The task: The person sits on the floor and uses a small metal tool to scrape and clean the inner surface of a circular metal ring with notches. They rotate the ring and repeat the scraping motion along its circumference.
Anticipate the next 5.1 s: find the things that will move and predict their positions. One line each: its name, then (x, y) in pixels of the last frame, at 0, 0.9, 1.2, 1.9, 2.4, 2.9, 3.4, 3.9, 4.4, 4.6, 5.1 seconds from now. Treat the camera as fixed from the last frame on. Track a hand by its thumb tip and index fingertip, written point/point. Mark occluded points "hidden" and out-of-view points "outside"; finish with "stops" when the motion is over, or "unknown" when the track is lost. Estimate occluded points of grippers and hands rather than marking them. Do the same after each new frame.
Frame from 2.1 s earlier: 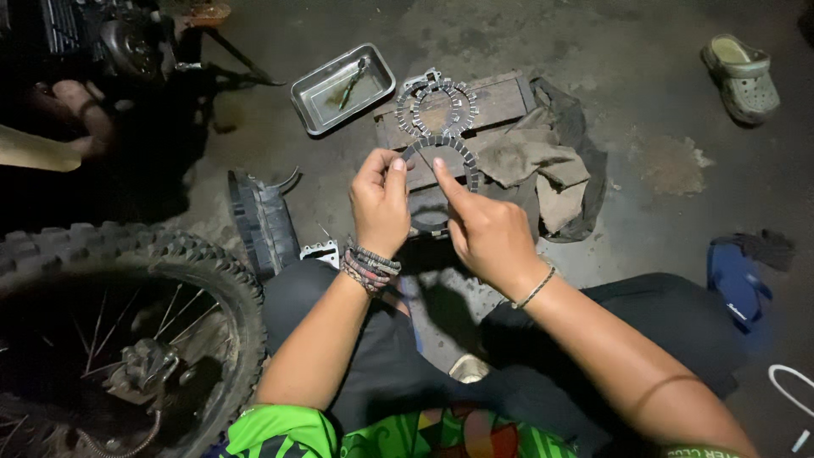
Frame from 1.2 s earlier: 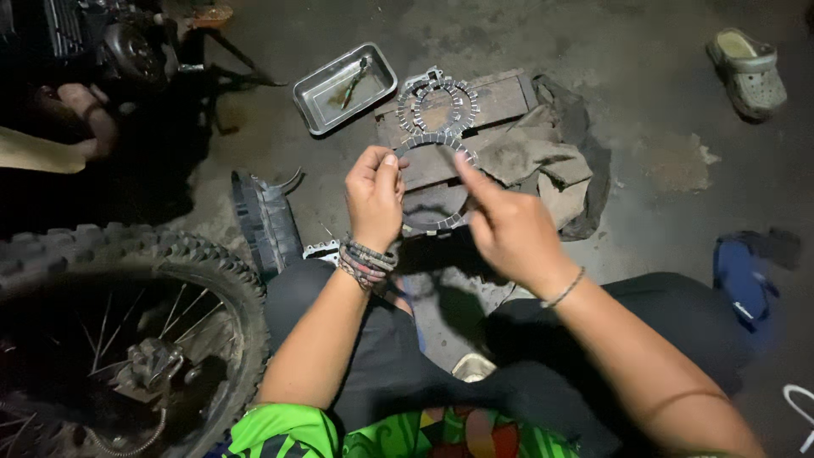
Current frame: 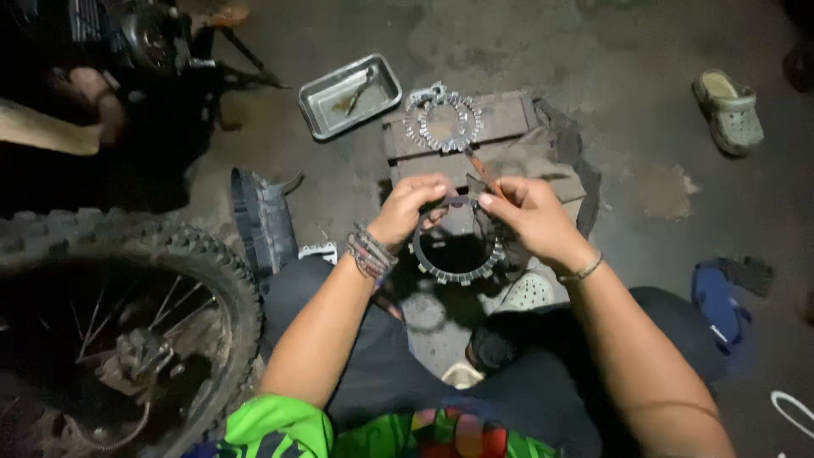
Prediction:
dark notched clutch plate ring: (458, 239) (469, 153) (463, 158) (443, 155) (432, 150) (431, 148) (423, 146) (409, 134) (421, 144) (436, 151) (439, 156)
thin rusty hacksaw blade: (519, 216) (540, 201) (535, 214) (508, 210) (553, 192) (559, 195) (555, 193) (564, 188) (560, 190) (556, 188) (542, 189)
left hand: (445, 185)/(453, 196) (429, 170)/(432, 169) (424, 169)/(429, 168) (467, 194)/(468, 198) (452, 187)/(449, 198) (453, 187)/(450, 199) (448, 184)/(445, 197) (432, 174)/(433, 185) (444, 183)/(442, 196) (454, 189)/(453, 202) (459, 195)/(459, 204)
right hand: (484, 202)/(496, 213) (530, 159)/(527, 167) (517, 170)/(518, 178) (491, 182)/(492, 184) (515, 176)/(500, 179) (507, 176)/(499, 177) (505, 175)/(502, 179) (518, 171)/(512, 177) (509, 174)/(506, 180) (496, 179)/(499, 181) (487, 183)/(501, 188)

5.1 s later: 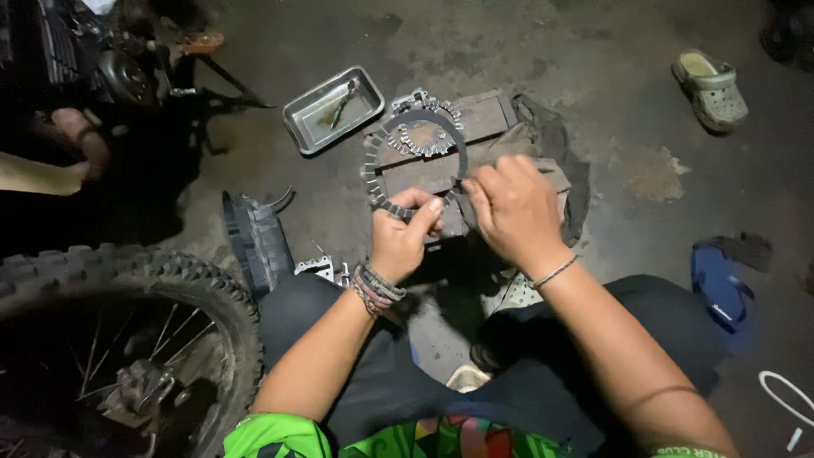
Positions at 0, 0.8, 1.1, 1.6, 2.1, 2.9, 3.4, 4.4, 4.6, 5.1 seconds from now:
dark notched clutch plate ring: (416, 164) (378, 145) (392, 152) (400, 155) (387, 151) (391, 151) (403, 160) (368, 144) (382, 146) (388, 152)
thin rusty hacksaw blade: (521, 187) (539, 177) (538, 178) (543, 183) (544, 178) (542, 181) (532, 179) (539, 173) stops
left hand: (440, 201)/(441, 209) (408, 182)/(410, 194) (421, 188)/(420, 203) (422, 190)/(424, 200) (419, 185)/(419, 196) (420, 187)/(421, 199) (431, 196)/(431, 207) (399, 179)/(402, 192) (411, 183)/(412, 196) (417, 186)/(419, 198)
right hand: (466, 186)/(481, 190) (486, 172)/(490, 179) (480, 174)/(486, 177) (478, 175)/(494, 189) (476, 171)/(500, 190) (479, 175)/(473, 165) (457, 180)/(461, 165) (482, 170)/(474, 165) (479, 173)/(471, 164) (475, 174)/(474, 167)

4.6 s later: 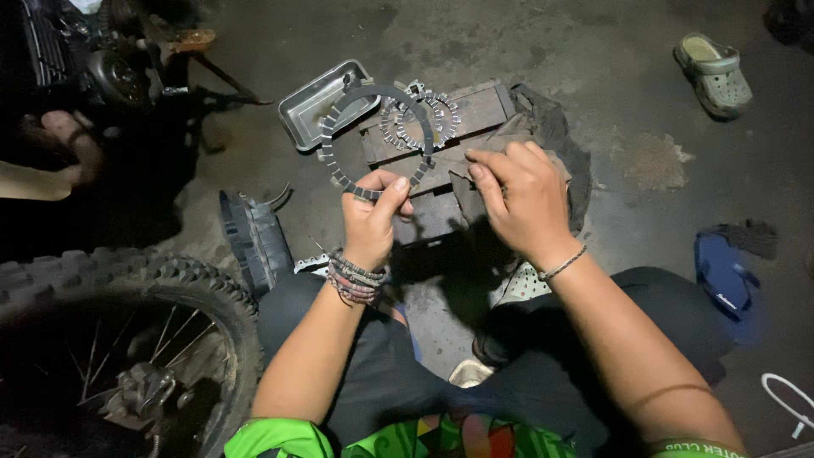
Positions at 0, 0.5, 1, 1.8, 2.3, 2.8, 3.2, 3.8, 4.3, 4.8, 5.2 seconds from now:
dark notched clutch plate ring: (376, 141) (382, 147) (352, 140) (396, 152) (382, 148) (377, 142) (392, 148) (403, 157) (332, 134) (382, 144) (384, 148)
thin rusty hacksaw blade: (538, 167) (537, 169) (556, 160) (544, 170) (550, 162) (549, 161) (540, 170) (533, 169) (562, 165) (542, 172) (542, 172)
left hand: (406, 179)/(408, 192) (413, 182)/(415, 194) (391, 174)/(396, 185) (426, 189)/(428, 201) (413, 184)/(417, 194) (405, 178)/(409, 192) (420, 185)/(421, 198) (433, 191)/(434, 204) (369, 165)/(376, 178) (413, 180)/(415, 194) (416, 184)/(418, 196)
right hand: (476, 167)/(468, 158) (472, 169)/(471, 161) (488, 163)/(493, 155) (477, 173)/(474, 160) (481, 167)/(483, 158) (486, 162)/(479, 155) (477, 169)/(475, 161) (464, 173)/(463, 163) (501, 154)/(501, 158) (477, 166)/(474, 160) (474, 163)/(472, 158)

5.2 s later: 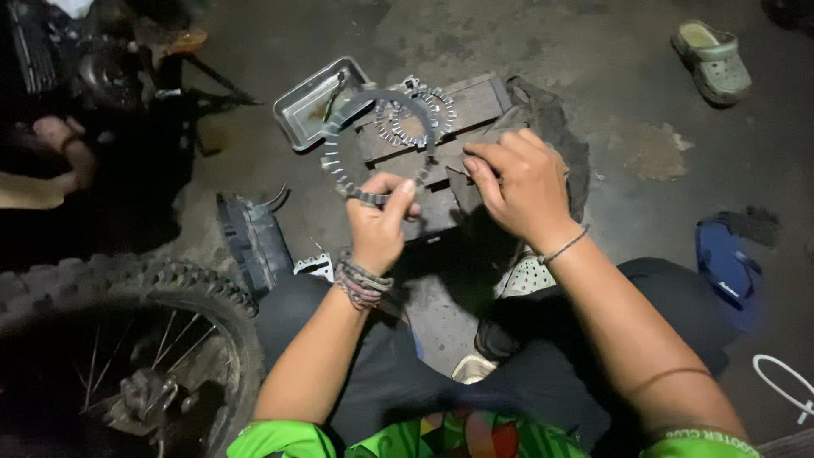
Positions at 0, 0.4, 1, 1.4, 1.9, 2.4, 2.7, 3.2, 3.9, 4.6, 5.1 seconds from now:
dark notched clutch plate ring: (379, 146) (339, 136) (384, 145) (392, 148) (395, 148) (354, 135) (377, 141) (400, 151) (353, 134) (390, 145) (404, 151)
thin rusty hacksaw blade: (539, 165) (563, 159) (548, 164) (547, 164) (543, 164) (557, 160) (548, 161) (537, 161) (566, 157) (549, 160) (539, 161)
left hand: (412, 181)/(415, 193) (379, 170)/(384, 184) (414, 180)/(414, 194) (421, 185)/(421, 197) (422, 187)/(424, 195) (390, 172)/(394, 185) (407, 179)/(409, 193) (423, 189)/(424, 200) (385, 170)/(391, 185) (414, 181)/(415, 195) (429, 186)/(431, 195)
right hand: (470, 159)/(469, 153) (492, 151)/(497, 150) (490, 154)/(482, 150) (483, 161)/(478, 155) (477, 159)/(478, 156) (494, 155)/(493, 156) (486, 157)/(481, 149) (470, 164)/(468, 155) (501, 149)/(503, 153) (481, 159)/(479, 152) (469, 162)/(472, 159)

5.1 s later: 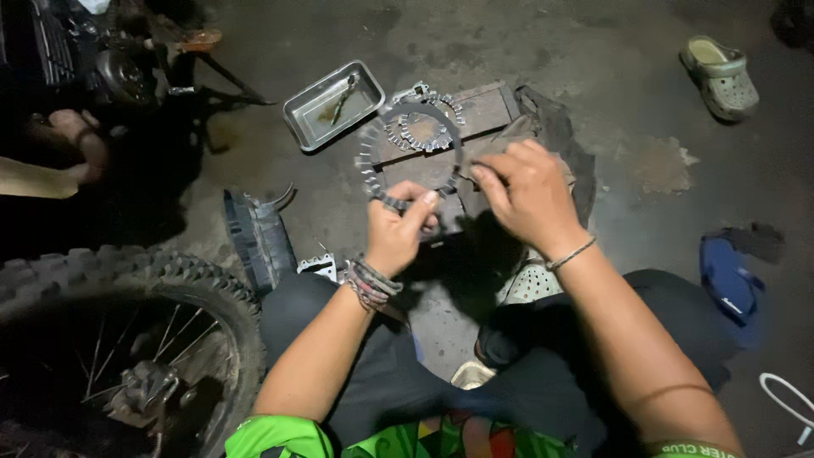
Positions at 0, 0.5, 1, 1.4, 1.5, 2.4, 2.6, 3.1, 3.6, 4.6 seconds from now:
dark notched clutch plate ring: (411, 156) (409, 159) (348, 136) (383, 144) (392, 146) (402, 158) (373, 148) (377, 143) (407, 156) (349, 136)
thin rusty hacksaw blade: (544, 170) (540, 171) (565, 166) (549, 165) (551, 166) (539, 167) (555, 164) (550, 163) (534, 166) (564, 166)
left hand: (435, 191)/(436, 200) (435, 194)/(435, 202) (382, 170)/(386, 182) (408, 182)/(409, 196) (416, 183)/(417, 196) (429, 193)/(430, 202) (405, 182)/(408, 192) (404, 180)/(406, 193) (432, 192)/(433, 203) (381, 169)/(385, 183)
right hand: (474, 169)/(477, 166) (468, 167)/(473, 165) (497, 160)/(501, 166) (481, 164)/(480, 160) (483, 164)/(480, 159) (467, 167)/(476, 167) (483, 164)/(490, 161) (484, 163)/(483, 158) (467, 168)/(466, 161) (491, 157)/(503, 161)

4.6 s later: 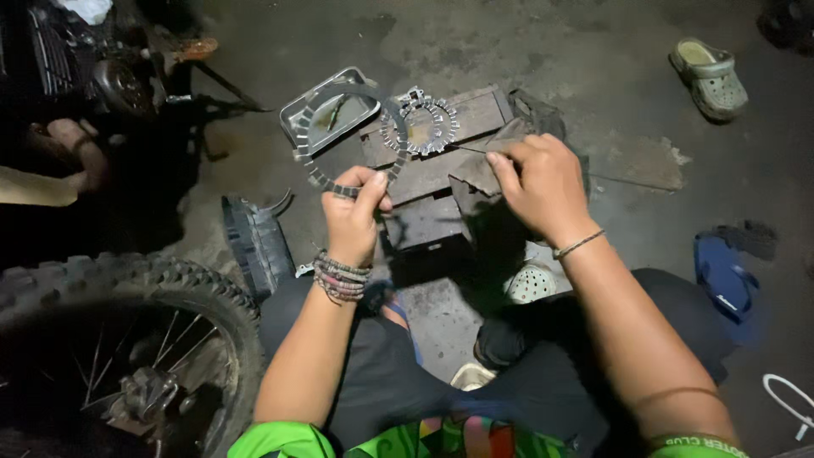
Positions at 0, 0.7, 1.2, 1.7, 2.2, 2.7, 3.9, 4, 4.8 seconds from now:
dark notched clutch plate ring: (350, 140) (394, 153) (394, 155) (367, 144) (402, 155) (399, 157) (393, 153) (393, 151) (383, 149)
thin rusty hacksaw blade: (562, 168) (545, 167) (553, 170) (554, 169) (550, 168) (550, 163) (544, 172) (544, 170) (557, 167)
left hand: (381, 172)/(386, 186) (419, 189)/(419, 203) (421, 190)/(421, 200) (399, 179)/(402, 194) (428, 192)/(428, 207) (428, 196)/(430, 205) (421, 189)/(421, 200) (417, 189)/(416, 199) (407, 182)/(408, 194)
right hand: (490, 159)/(502, 163) (476, 169)/(481, 166) (481, 169)/(485, 170) (492, 161)/(492, 162) (478, 171)/(483, 159) (481, 172)/(482, 161) (483, 165)/(481, 164) (485, 168)/(485, 164) (493, 167)/(500, 166)

